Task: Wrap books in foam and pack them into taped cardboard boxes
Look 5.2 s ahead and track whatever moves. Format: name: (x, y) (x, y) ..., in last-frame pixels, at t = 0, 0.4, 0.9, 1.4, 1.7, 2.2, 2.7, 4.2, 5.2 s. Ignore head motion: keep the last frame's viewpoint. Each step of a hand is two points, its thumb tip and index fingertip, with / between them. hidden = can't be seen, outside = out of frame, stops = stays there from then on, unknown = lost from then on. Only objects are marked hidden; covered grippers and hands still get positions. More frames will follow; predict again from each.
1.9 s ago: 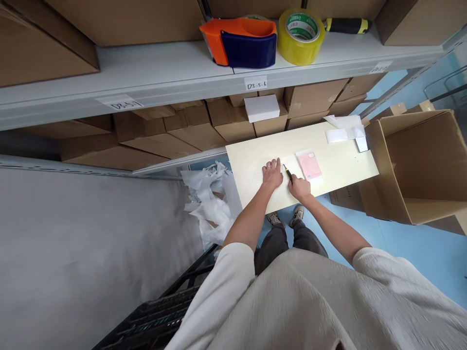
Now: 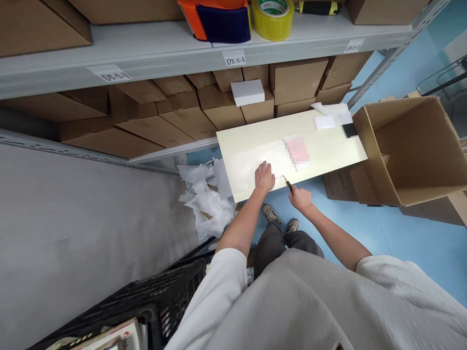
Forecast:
black and yellow utility knife: (290, 187) (295, 185) (296, 160) (304, 132) (330, 68) (315, 32) (326, 22) stops
left hand: (272, 174)/(270, 164) (270, 178)/(270, 167) (269, 181)/(270, 169) (266, 182)/(268, 170) (269, 183)/(267, 169) (269, 182)/(263, 169) (268, 181)/(265, 170) (270, 158)/(261, 148) (257, 160)/(246, 154)
right hand: (291, 193)/(293, 191) (297, 192)/(297, 190) (297, 166)/(295, 167) (309, 137)/(302, 140) (328, 85)/(324, 74) (319, 44)/(314, 35) (308, 98)/(300, 93) (278, 156)/(276, 144) (279, 155)/(277, 142)

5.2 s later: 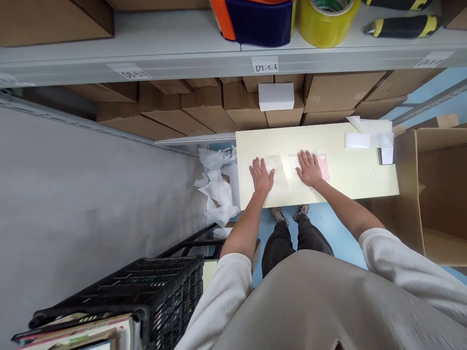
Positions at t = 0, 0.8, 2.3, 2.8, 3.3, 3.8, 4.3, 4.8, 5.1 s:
large white foam sheet: (266, 177) (247, 180) (210, 201) (217, 201) stops
small white foam sheet: (295, 168) (295, 168) (295, 168) (295, 168) (296, 169) (307, 169) (309, 167) (295, 173) (291, 172)
small pink book: (321, 167) (321, 167) (321, 167) (321, 167) (321, 167) (315, 167) (312, 167) (295, 170) (291, 168)
left hand: (272, 168)/(262, 159) (243, 183)/(246, 182) (229, 198)/(225, 193) (228, 182)/(225, 173) (283, 166)/(287, 155) (309, 173)/(314, 166) (302, 168)/(306, 165) (284, 174)/(283, 166) (286, 181)/(286, 171)
right hand: (296, 168)/(297, 153) (267, 183)/(262, 172) (257, 185)/(249, 172) (255, 185)/(250, 174) (303, 171)/(301, 161) (323, 172)/(323, 162) (319, 165)/(315, 158) (307, 176)/(305, 172) (302, 178)/(300, 173)

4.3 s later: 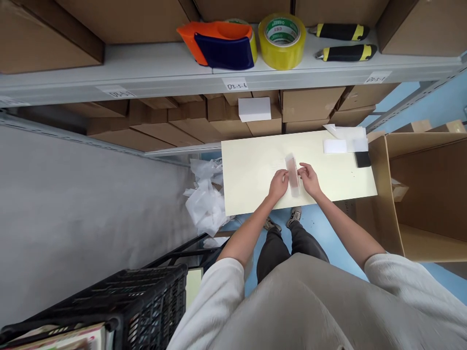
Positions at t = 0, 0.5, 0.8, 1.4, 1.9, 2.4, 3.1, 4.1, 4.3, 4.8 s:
small white foam sheet: (291, 172) (279, 179) (275, 178) (246, 168) (238, 163) (235, 164) (239, 164) stops
small pink book: (293, 172) (278, 176) (274, 174) (244, 163) (236, 159) (233, 161) (237, 160) stops
left hand: (286, 174)/(290, 171) (269, 180)/(268, 173) (271, 187)/(272, 178) (245, 178)/(243, 168) (239, 174)/(237, 163) (238, 178)/(238, 167) unknown
right hand: (301, 170)/(298, 164) (292, 181)/(290, 178) (287, 183)/(285, 179) (257, 175)/(256, 170) (250, 170)/(249, 164) (257, 171)/(256, 167) (249, 194)/(244, 190) outside outside outside

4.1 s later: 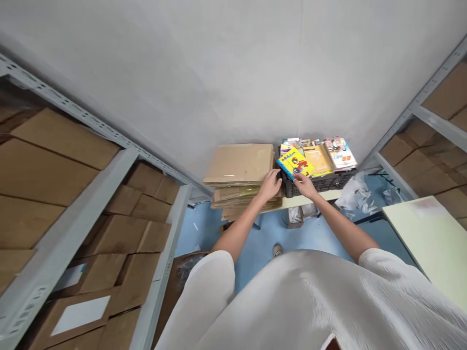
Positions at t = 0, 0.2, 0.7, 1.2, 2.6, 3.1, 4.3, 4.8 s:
small brown cardboard box: (239, 163) (239, 163) (247, 167) (248, 168) (387, 185) (432, 240) (425, 254) (428, 255)
left hand: (280, 179)/(283, 170) (254, 176)/(256, 167) (229, 169)/(224, 161) (230, 169)/(217, 164) (365, 179)/(362, 162) (407, 221)/(412, 211) (410, 240)/(414, 237) (420, 233)/(421, 228)
right hand: (294, 180)/(291, 177) (275, 177)/(271, 174) (266, 172)/(265, 168) (265, 169)/(266, 164) (420, 218)/(426, 211) (461, 281)/(466, 277) (442, 282)/(442, 275) (457, 283)/(458, 283)

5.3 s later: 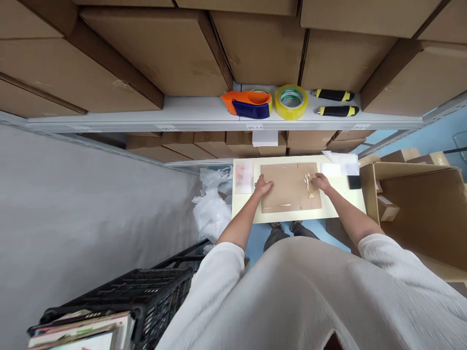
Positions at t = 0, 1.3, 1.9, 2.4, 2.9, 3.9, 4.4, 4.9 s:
small brown cardboard box: (290, 187) (293, 178) (294, 179) (295, 180) stops
orange and blue tape dispenser: (247, 104) (247, 104) (247, 104) (247, 104) (247, 104) (247, 104) (249, 105) (278, 146)
left hand: (273, 182)/(264, 174) (271, 174)/(274, 172) (273, 168)/(269, 169) (267, 189)/(275, 175) (279, 189)/(268, 176) (277, 180)/(269, 177) stops
right hand: (312, 178)/(314, 175) (321, 160)/(317, 151) (316, 167)/(314, 159) (315, 176)/(315, 160) (321, 169)/(317, 170) (305, 158)/(302, 152) (265, 119)/(259, 109) unknown

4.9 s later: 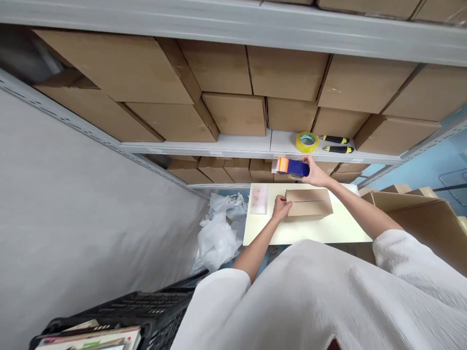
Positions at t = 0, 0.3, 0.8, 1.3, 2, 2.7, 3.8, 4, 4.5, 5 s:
orange and blue tape dispenser: (296, 170) (310, 189) (312, 191) (311, 192) (315, 194) (314, 195) (314, 195) (314, 197) (319, 200) (340, 195)
left hand: (292, 202)/(284, 199) (291, 202)/(283, 199) (289, 190)/(287, 191) (294, 192)/(288, 187) unknown

